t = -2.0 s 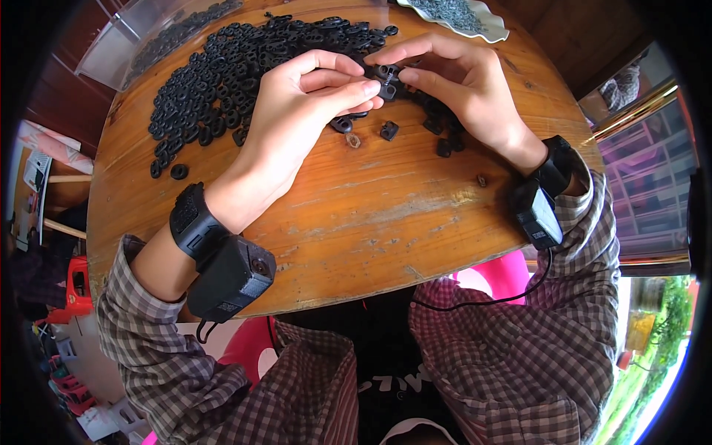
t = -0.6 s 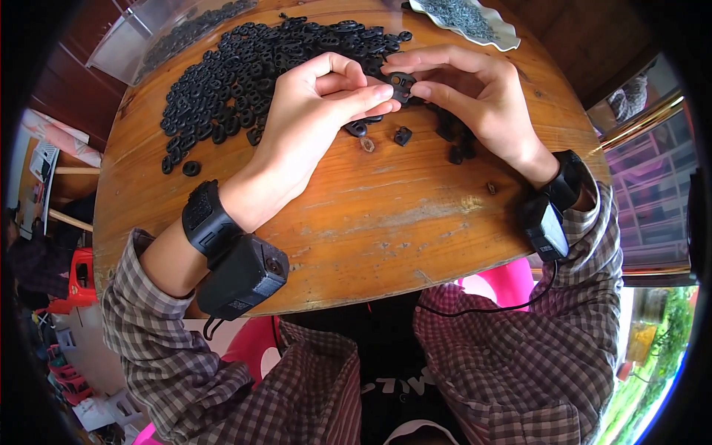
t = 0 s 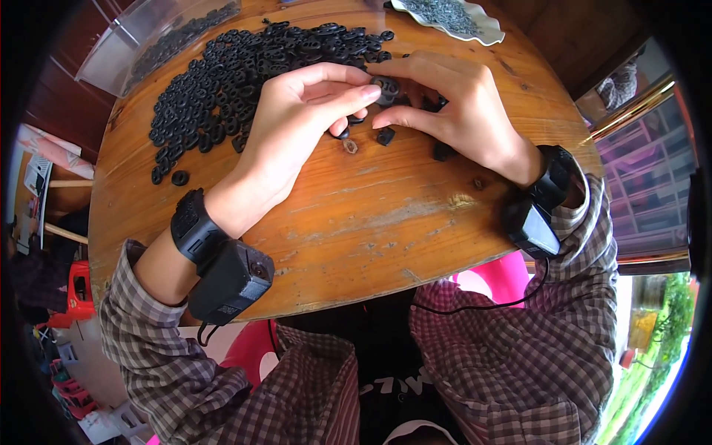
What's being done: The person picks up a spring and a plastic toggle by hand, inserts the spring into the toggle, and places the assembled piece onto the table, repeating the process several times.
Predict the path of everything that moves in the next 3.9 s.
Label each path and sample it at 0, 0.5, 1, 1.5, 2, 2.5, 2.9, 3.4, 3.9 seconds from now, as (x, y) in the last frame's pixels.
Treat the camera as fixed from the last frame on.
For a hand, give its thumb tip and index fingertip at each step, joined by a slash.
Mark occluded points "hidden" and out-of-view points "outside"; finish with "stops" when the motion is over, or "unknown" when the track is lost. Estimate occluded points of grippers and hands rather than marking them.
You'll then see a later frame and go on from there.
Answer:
black oval toggle shell: (385, 89) (389, 98) (387, 105) (334, 44) outside hidden hidden hidden hidden
left hand: (371, 95)/(373, 87) (376, 97)/(380, 96) (378, 109)/(379, 109) (375, 117)/(371, 119) (270, 2)/(269, 1) outside (359, 18)/(362, 3) (369, 22)/(377, 10) (331, 38)/(341, 31)
right hand: (388, 117)/(379, 69) (385, 120)/(373, 72) (393, 125)/(392, 98) (398, 129)/(404, 115) (401, 82)/(407, 60) (458, 44)/(460, 29) (457, 49)/(460, 39) (455, 48)/(458, 40) (463, 36)/(456, 35)

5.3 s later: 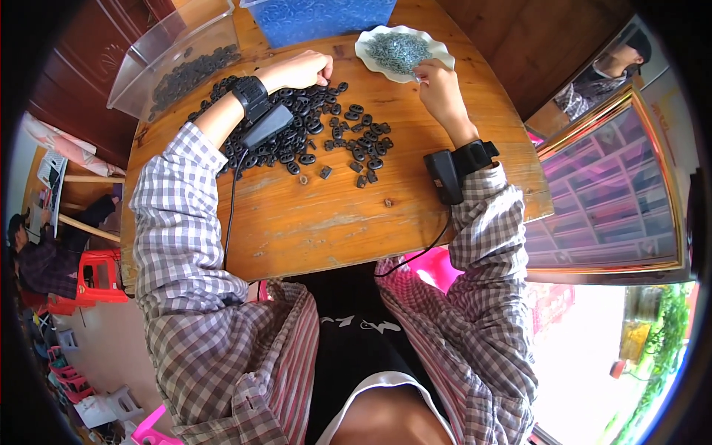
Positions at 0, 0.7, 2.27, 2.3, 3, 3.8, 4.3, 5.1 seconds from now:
black toggle plunger: hidden hidden (304, 130) (305, 129) (307, 129) (310, 129) (311, 130) (290, 117)
left hand: (326, 79)/(324, 74) (298, 99)/(304, 94) (302, 133)/(304, 128) (301, 132)/(304, 128) (302, 132)/(305, 127) (305, 133)/(309, 127) (306, 134)/(309, 125) (286, 121)/(288, 115)
right hand: (425, 78)/(414, 68) (428, 81)/(423, 71) (320, 117)/(316, 117) (320, 117)/(314, 117) (319, 120)/(310, 118) (319, 125)/(326, 128) (322, 131)/(330, 132) (319, 146)/(314, 134)

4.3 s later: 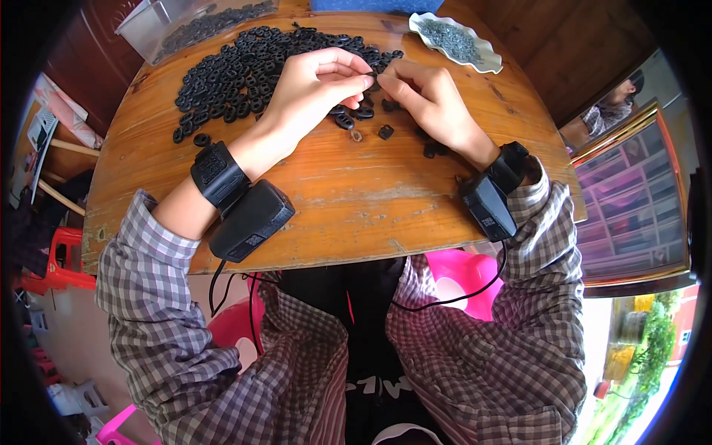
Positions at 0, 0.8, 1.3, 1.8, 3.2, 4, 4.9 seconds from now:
black toggle plunger: (373, 79) (344, 63) (346, 61) (363, 68) (354, 73) (359, 73) (358, 80)
small metal spring: (376, 76) (361, 65) (352, 58) hidden (365, 74) (368, 73) (363, 79)
black oval toggle shell: hidden (358, 112) (372, 88) (379, 76) (377, 72) (377, 71) (369, 76)
left hand: (367, 81)/(368, 74) (340, 65)/(340, 62) (341, 62)/(341, 59) (350, 71)/(357, 64) (351, 79)/(348, 62) (351, 76)/(352, 65) (351, 81)/(350, 74)
right hand: (383, 85)/(388, 91) (373, 103)/(370, 88) (380, 93)/(376, 78) (388, 78)/(386, 65) (387, 75)/(374, 61) (387, 75)/(376, 59) (381, 80)/(376, 70)

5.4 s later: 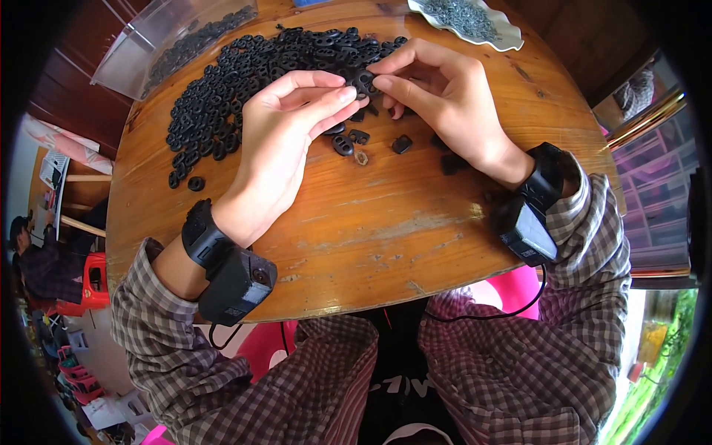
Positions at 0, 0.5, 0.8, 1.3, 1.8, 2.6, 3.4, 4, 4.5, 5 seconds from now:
black toggle plunger: (358, 92) (366, 106) (377, 106) hidden hidden hidden hidden hidden hidden hidden
black oval toggle shell: (365, 81) (371, 95) (372, 98) (380, 101) (384, 111) (379, 98) hidden hidden hidden hidden
left hand: (342, 89)/(343, 80) (354, 102)/(351, 87) (369, 105)/(369, 87) (368, 98)/(372, 93) (373, 107)/(376, 105) (364, 96)/(366, 92) (144, 2)/(140, 3) (302, 32)/(308, 26) (318, 34)/(315, 30) (413, 138)/(414, 134)
right hand: (384, 82)/(375, 72) (385, 94)/(383, 88) (388, 89)/(381, 80) (387, 117)/(379, 83) (391, 125)/(385, 99) (388, 115)/(381, 81) (485, 36)/(492, 36) (471, 36)/(480, 44) (469, 30)/(465, 23) (471, 32)/(463, 20)

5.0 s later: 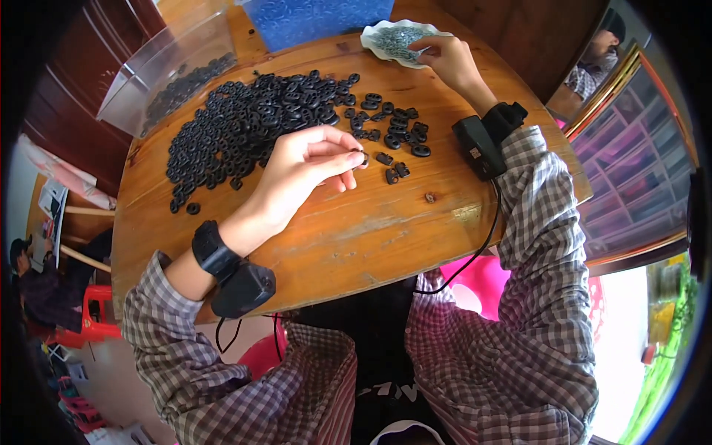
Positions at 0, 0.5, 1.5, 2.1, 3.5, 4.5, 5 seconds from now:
black toggle plunger: (364, 160) (361, 156) (347, 138) hidden (336, 135) (332, 126) (330, 125)
left hand: (358, 158)/(360, 155) (353, 151)/(356, 148) (337, 140)/(343, 132) unknown
right hand: (421, 57)/(413, 48) (417, 63)/(413, 57) (415, 48)/(417, 43) (345, 119)/(340, 113) (346, 124)/(347, 124) (369, 117)/(358, 107) (367, 122)/(351, 109)

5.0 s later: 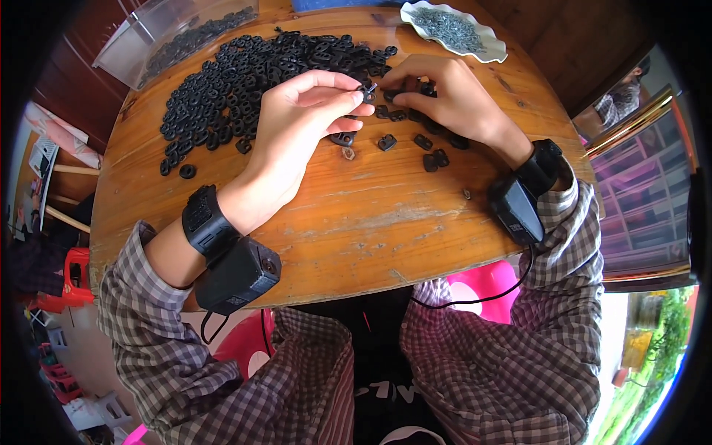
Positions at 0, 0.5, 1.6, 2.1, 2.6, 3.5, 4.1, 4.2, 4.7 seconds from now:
black toggle plunger: (367, 95) (375, 99) (380, 106) (378, 106) (380, 100) (381, 100) (380, 106) (381, 108) (368, 105)
black oval toggle shell: (393, 95) (387, 74) (376, 85) stops
left hand: (357, 94)/(359, 88) (367, 103)/(369, 97) (364, 104)/(357, 83) (361, 100)/(351, 82) (363, 99)/(358, 83) (369, 102)/(353, 81) (369, 106)/(359, 86) (371, 107)/(359, 87) (362, 97)/(345, 90)
right hand: (401, 100)/(387, 82) (404, 76)/(384, 60) (395, 89)/(378, 74) (396, 94)/(375, 65) (387, 105)/(373, 55) (386, 108)/(374, 69) (394, 89)/(374, 69) stops

